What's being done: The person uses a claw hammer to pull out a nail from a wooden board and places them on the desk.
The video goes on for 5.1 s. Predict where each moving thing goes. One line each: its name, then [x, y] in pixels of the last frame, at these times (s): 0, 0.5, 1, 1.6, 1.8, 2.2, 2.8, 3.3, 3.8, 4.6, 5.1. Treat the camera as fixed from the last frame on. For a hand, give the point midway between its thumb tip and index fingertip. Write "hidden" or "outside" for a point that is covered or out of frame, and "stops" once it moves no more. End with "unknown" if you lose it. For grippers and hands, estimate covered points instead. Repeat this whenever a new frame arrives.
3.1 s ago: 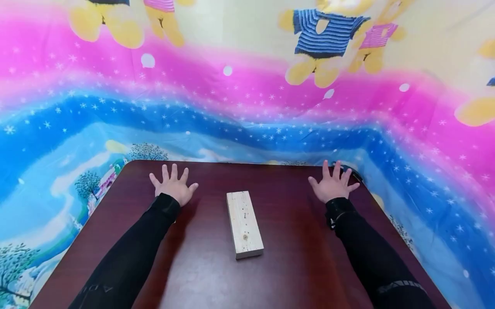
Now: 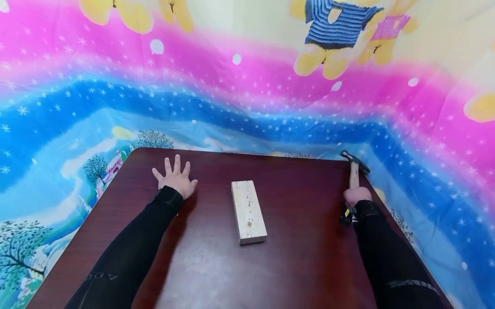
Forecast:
claw hammer with wooden handle: [354, 176] [361, 158] [354, 121] [293, 114] [269, 128] [251, 147] [246, 162] [244, 165] [252, 154] [265, 150] [270, 152]
left hand: [192, 171] [192, 172] [195, 166] [192, 156] [193, 147] [194, 143] [205, 144] [211, 155] [209, 151] [217, 151] [228, 165]
right hand: [349, 197] [348, 179] [347, 153] [312, 149] [298, 154] [286, 161] [281, 168] [279, 169] [298, 145] [302, 122] [297, 120]

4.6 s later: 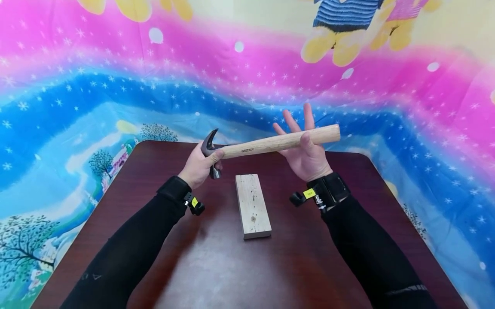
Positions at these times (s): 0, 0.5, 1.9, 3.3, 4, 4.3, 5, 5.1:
claw hammer with wooden handle: [268, 145] [274, 148] [303, 150] [252, 166] [252, 162] stops
left hand: [220, 146] [231, 161] [245, 196] [246, 195] unknown
right hand: [308, 116] [303, 113] [308, 123] [227, 137] [228, 130] [227, 126] [229, 122] [231, 122]

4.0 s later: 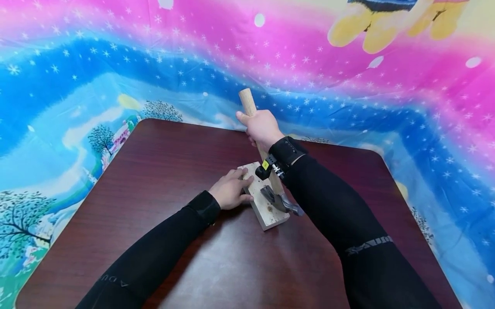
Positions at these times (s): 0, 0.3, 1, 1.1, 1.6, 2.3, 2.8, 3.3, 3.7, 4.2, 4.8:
claw hammer with wooden handle: [264, 154] [263, 152] [265, 150] [266, 151] [273, 152] [274, 154] [278, 154] [292, 160] [300, 168] [331, 180] [346, 197]
small metal nail: [262, 190] [262, 190] [262, 190] [262, 190] [262, 190] [262, 190] [262, 190] [262, 190] [267, 188] [270, 189] [273, 191]
right hand: [240, 117] [240, 112] [243, 109] [245, 109] [254, 111] [257, 114] [263, 115] [284, 123] [301, 135] [343, 159] [373, 181]

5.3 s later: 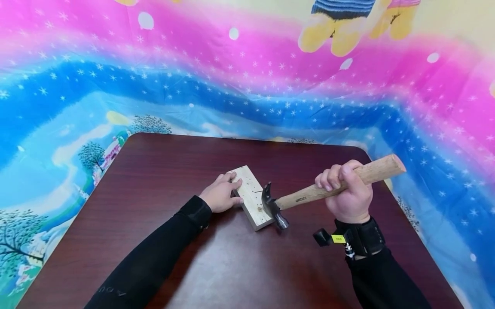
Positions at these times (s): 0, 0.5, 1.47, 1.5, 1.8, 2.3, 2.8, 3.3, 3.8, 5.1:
claw hammer with wooden handle: [321, 190] [325, 189] [334, 199] [333, 199] [333, 197] [336, 198] [337, 196] [337, 196] [333, 196] [327, 200]
small metal nail: [259, 191] [259, 191] [255, 200] [254, 200] [255, 198] [254, 200] [254, 200] hidden hidden hidden
left hand: [243, 190] [241, 191] [253, 178] [256, 178] [265, 193] [260, 202] [261, 204] [259, 204] [262, 190] [159, 214]
right hand: [346, 175] [348, 177] [363, 193] [363, 193] [362, 193] [363, 191] [362, 189] [361, 190] [353, 189] [345, 191]

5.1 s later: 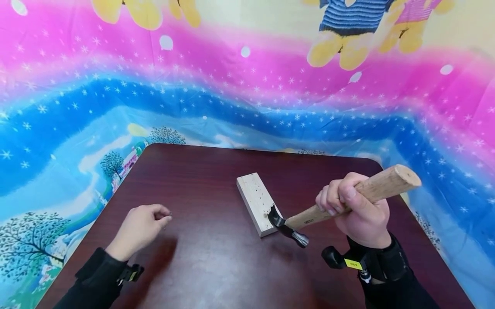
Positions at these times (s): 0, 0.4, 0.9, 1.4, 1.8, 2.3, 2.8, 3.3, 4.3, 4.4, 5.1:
claw hammer with wooden handle: [333, 207] [330, 206] [329, 207] [333, 204] [331, 203] [329, 205] [323, 204] [310, 204] [295, 199] [293, 199] [249, 190]
left hand: [172, 219] [151, 257] [150, 263] [146, 263] [149, 244] [187, 175] [258, 196] [281, 207] [285, 219] [283, 219] [254, 210]
right hand: [351, 197] [345, 195] [344, 195] [346, 194] [345, 192] [341, 195] [337, 197] [318, 198] [297, 192] [292, 190] [290, 147]

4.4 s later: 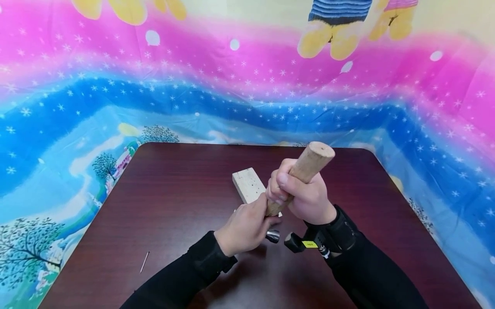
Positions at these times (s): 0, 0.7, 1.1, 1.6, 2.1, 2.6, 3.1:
claw hammer with wooden handle: [285, 193] [243, 186] [222, 195] [215, 211] [215, 222] [212, 227] [210, 235]
left hand: [277, 213] [248, 206] [229, 208] [222, 218] [222, 225] [216, 236] [214, 243]
right hand: [283, 184] [281, 141] [298, 133] [301, 127] [302, 129] [303, 132] [301, 134]

